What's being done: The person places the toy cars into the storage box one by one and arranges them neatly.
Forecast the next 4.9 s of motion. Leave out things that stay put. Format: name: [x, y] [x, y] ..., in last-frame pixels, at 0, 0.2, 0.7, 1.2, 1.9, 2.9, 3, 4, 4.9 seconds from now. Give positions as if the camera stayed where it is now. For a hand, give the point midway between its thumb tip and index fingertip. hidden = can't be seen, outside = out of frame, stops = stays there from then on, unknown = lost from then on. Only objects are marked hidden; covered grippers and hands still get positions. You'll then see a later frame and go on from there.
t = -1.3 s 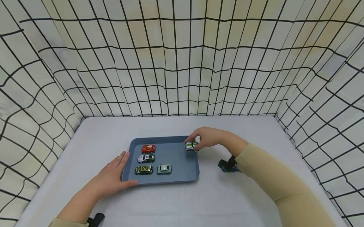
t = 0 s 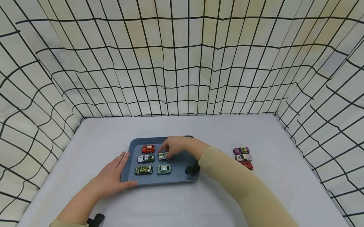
blue toy car: [230, 168] [230, 168] [230, 168] [230, 168] [230, 168] [230, 168] [230, 168] [230, 165] [217, 154]
right hand: [156, 155] [155, 155] [153, 156] [152, 152] [171, 150] [220, 162] [220, 164] [221, 165] [208, 155]

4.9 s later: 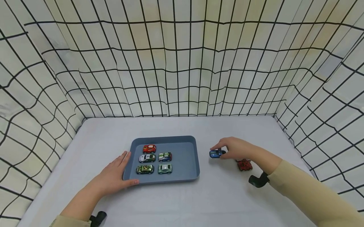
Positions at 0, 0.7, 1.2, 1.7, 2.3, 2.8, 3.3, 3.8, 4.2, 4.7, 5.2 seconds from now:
blue toy car: [217, 153] [191, 146] [173, 145] [167, 146] stops
right hand: [208, 154] [183, 146] [165, 145] [159, 146] [157, 148] [156, 146] [157, 143] [169, 142] [192, 141] [224, 145] [231, 148]

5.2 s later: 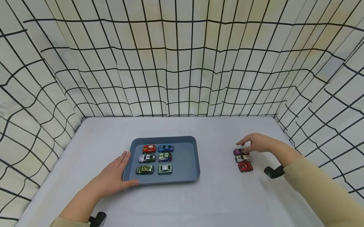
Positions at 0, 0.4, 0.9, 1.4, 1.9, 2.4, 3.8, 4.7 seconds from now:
purple and green toy car: [241, 152] [241, 151] [241, 151] [241, 150] [239, 147] [232, 145] [187, 160] [186, 167]
right hand: [232, 148] [232, 150] [232, 150] [231, 150] [230, 147] [223, 144] [178, 159] [177, 166]

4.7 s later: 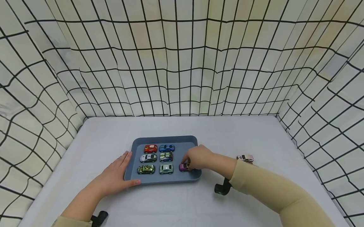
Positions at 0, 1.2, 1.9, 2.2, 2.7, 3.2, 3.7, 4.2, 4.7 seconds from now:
right hand: [178, 166] [181, 160] [206, 155] [223, 154] [236, 155] [237, 158] [237, 158] [238, 158] [235, 155]

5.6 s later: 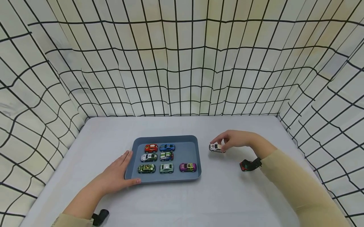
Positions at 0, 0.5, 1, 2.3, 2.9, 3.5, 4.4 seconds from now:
white and pink toy car: [217, 148] [192, 146] [187, 149] [186, 156] stops
right hand: [208, 148] [184, 145] [178, 149] [177, 154] [178, 150] [197, 147] [230, 155]

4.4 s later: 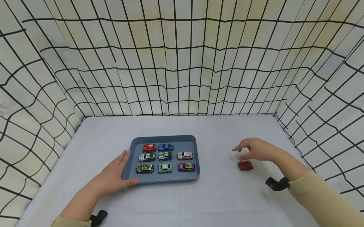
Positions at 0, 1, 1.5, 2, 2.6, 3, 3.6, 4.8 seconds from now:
red and black toy car: [245, 165] [245, 165] [244, 163] [237, 158] [213, 149] [196, 143] [184, 143] [184, 146]
right hand: [229, 155] [236, 164] [235, 163] [228, 159] [203, 149] [188, 143] [176, 144] [174, 143]

